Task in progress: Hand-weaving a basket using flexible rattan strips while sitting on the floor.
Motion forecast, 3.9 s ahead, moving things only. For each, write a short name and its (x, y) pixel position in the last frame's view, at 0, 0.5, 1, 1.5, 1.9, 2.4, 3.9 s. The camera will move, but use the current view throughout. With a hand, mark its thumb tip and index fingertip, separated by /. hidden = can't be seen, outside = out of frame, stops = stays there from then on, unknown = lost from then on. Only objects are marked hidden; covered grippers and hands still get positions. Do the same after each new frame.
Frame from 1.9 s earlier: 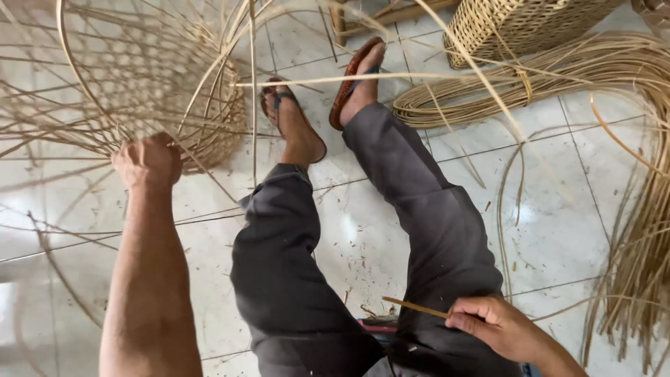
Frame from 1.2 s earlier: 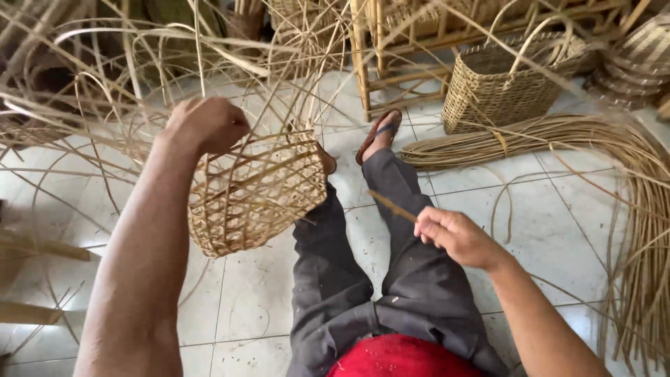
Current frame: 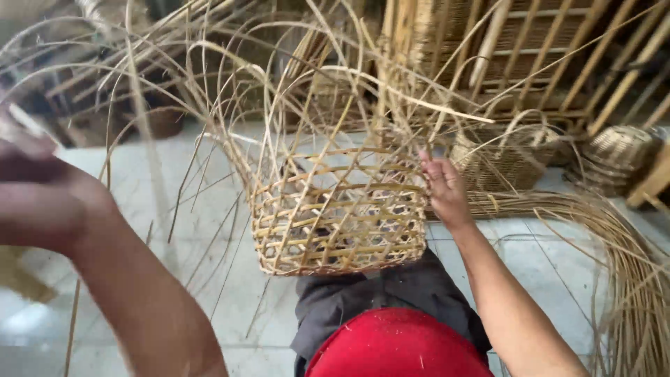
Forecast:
partly woven open-lattice rattan basket: (340, 213) (349, 219) (373, 248) (388, 250) (376, 249) (375, 241) (365, 234)
long flat rattan weaving strip: (431, 141) (438, 156) (464, 165) (495, 167) (477, 167) hidden (343, 304)
left hand: outside/(16, 162) (329, 186)/(307, 139) (370, 251)/(340, 208) (382, 246)/(357, 201) (389, 251)/(361, 191) (391, 241)/(365, 197) (128, 175)/(142, 182)
right hand: (431, 165)/(421, 175) (439, 180)/(428, 183) (464, 184)/(451, 187) (488, 183)/(479, 184) (478, 190)/(467, 192) (443, 217)/(434, 217) (396, 206)/(394, 181)

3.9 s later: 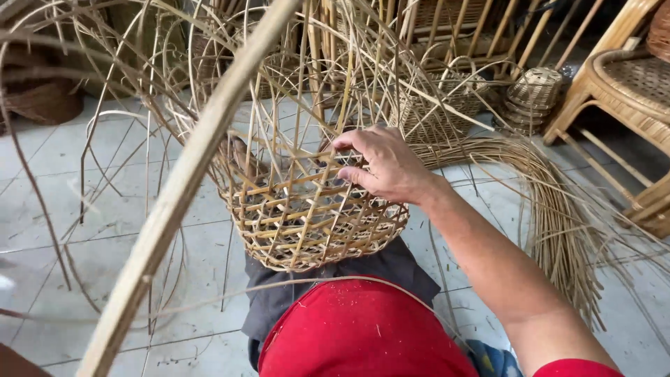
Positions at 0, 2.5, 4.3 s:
partly woven open-lattice rattan basket: (312, 207) (328, 202) (329, 206)
long flat rattan weaving strip: (304, 280) (255, 260) (300, 303)
left hand: (9, 179)/(33, 186) (139, 262)/(88, 242) (207, 331)/(204, 319)
right hand: (340, 175)/(335, 148) (348, 133)/(341, 135) (349, 131)/(346, 144)

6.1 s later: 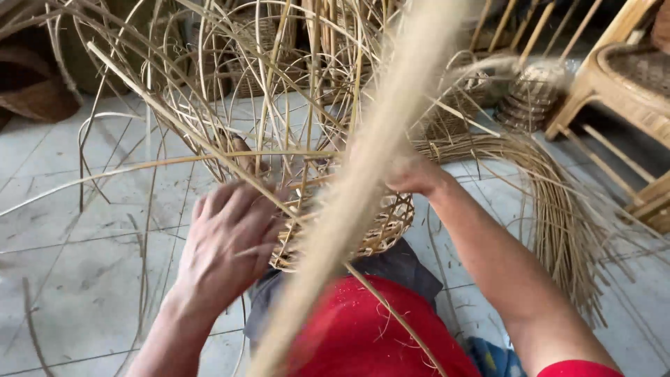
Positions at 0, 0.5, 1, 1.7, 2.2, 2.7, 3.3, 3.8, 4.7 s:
partly woven open-lattice rattan basket: (314, 209) (336, 209) (330, 216) (337, 216) (338, 219) (336, 214) (333, 215) (333, 215) (325, 222)
long flat rattan weaving strip: (178, 160) (239, 179) (223, 185) (223, 196) (232, 188) (277, 160) (299, 163) (292, 165) (203, 193)
left hand: (280, 238)/(282, 199) (319, 162)/(319, 156) (350, 184)/(324, 158) (322, 180)/(320, 155) (326, 177)/(317, 154) (274, 158)/(263, 166) (294, 160)/(294, 161) (286, 167)/(286, 159) (286, 172)/(295, 163)
right hand: (350, 153)/(364, 167) (342, 185)/(352, 143) (339, 194)/(354, 132) (329, 184)/(331, 150) (331, 182)/(335, 156) (332, 187)/(341, 153) (337, 186)/(334, 139) (339, 186)/(332, 141) (344, 182)/(334, 164)

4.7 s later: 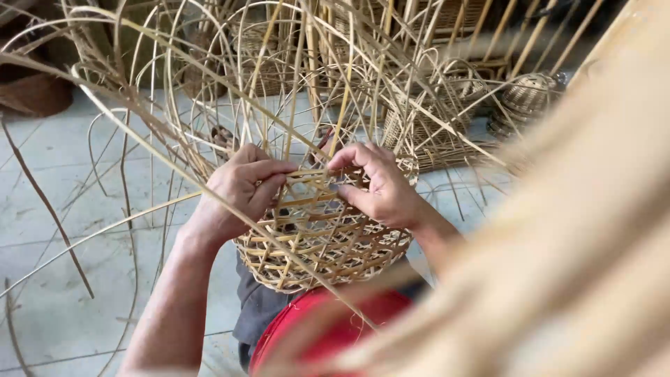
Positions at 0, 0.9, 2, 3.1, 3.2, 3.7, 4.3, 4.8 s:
partly woven open-lattice rattan basket: (319, 228) hidden (332, 228) (325, 226) (328, 227) (326, 228) (334, 231) (332, 231)
long flat rattan weaving strip: (197, 194) hidden (317, 172) (190, 156) (196, 153) (208, 131) (215, 163) (287, 179)
left hand: (283, 176)/(293, 167) (295, 182)/(303, 171) (299, 186)/(307, 168) (286, 152)/(291, 152) (289, 152)/(294, 152) (297, 155)/(307, 154) (317, 166)/(320, 165) (267, 180)/(269, 176)
right hand: (341, 189)/(331, 171) (349, 185)/(348, 168) (377, 171)/(354, 145) (366, 173)/(345, 116) (368, 169)/(339, 127) (362, 173)/(343, 159) (357, 181)/(350, 167) (358, 193)/(349, 168)

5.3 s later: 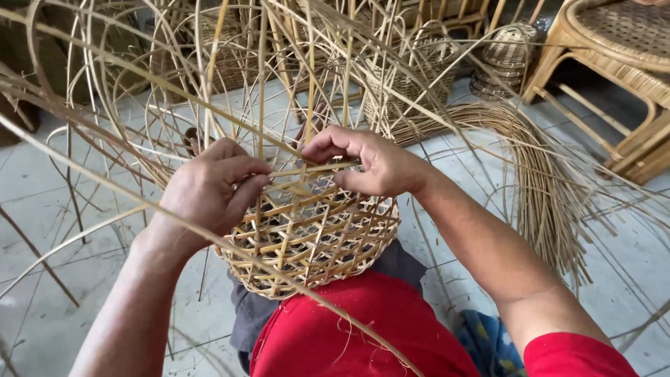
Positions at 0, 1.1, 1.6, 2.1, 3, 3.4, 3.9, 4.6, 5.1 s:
partly woven open-lattice rattan basket: (307, 230) (317, 224) (318, 218) (316, 217) (322, 223) (316, 228) (317, 231) (325, 225) (310, 219)
long flat rattan weaving strip: (272, 175) (279, 182) (217, 199) (200, 202) (180, 239) (241, 207) (248, 193) (283, 192) (254, 181)
left hand: (262, 178)/(265, 175) (262, 197)/(265, 187) (342, 152)/(330, 159) (327, 147)/(322, 150) (300, 192)/(300, 181) (212, 220)/(217, 211) (232, 204)/(232, 196) (271, 196)/(272, 199) (234, 198)/(237, 190)
right hand: (331, 176)/(308, 154) (354, 145)/(332, 136) (347, 144)/(338, 134) (360, 126)/(351, 133) (345, 130)/(343, 132) (343, 134)/(334, 139) (358, 147)/(349, 149) (361, 149)/(352, 152) (350, 168)/(348, 121)

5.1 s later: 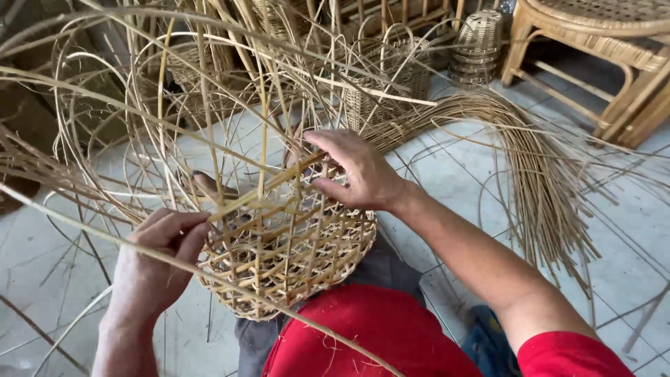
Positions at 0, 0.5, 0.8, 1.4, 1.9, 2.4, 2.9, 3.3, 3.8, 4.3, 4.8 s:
partly woven open-lattice rattan basket: (285, 239) (279, 237) (290, 238) (270, 241) (268, 248) (277, 241) (279, 245) (281, 242) (280, 248) (276, 251) (276, 255)
long flat rattan weaving strip: (222, 212) (222, 201) (225, 210) (184, 225) (177, 233) (171, 226) (139, 261) (161, 243) (151, 260) (130, 284) (114, 304)
left hand: (205, 231)/(208, 222) (209, 213)/(212, 206) (216, 222)/(217, 218) (174, 234)/(179, 228) (171, 238)/(167, 224) (273, 166)/(271, 171) (287, 171)/(274, 183) (311, 152)/(300, 163) (292, 167)/(291, 168) (270, 173)/(268, 179) (261, 182)/(258, 189)
right hand: (317, 181)/(305, 137) (321, 172)/(315, 151) (314, 180)/(310, 146) (294, 182)/(279, 155) (299, 186)/(285, 156) (332, 137)/(323, 124) (326, 159)/(314, 140) (319, 157)/(302, 146) (317, 152)/(307, 112) (294, 161)/(309, 94) (296, 150)/(311, 91)

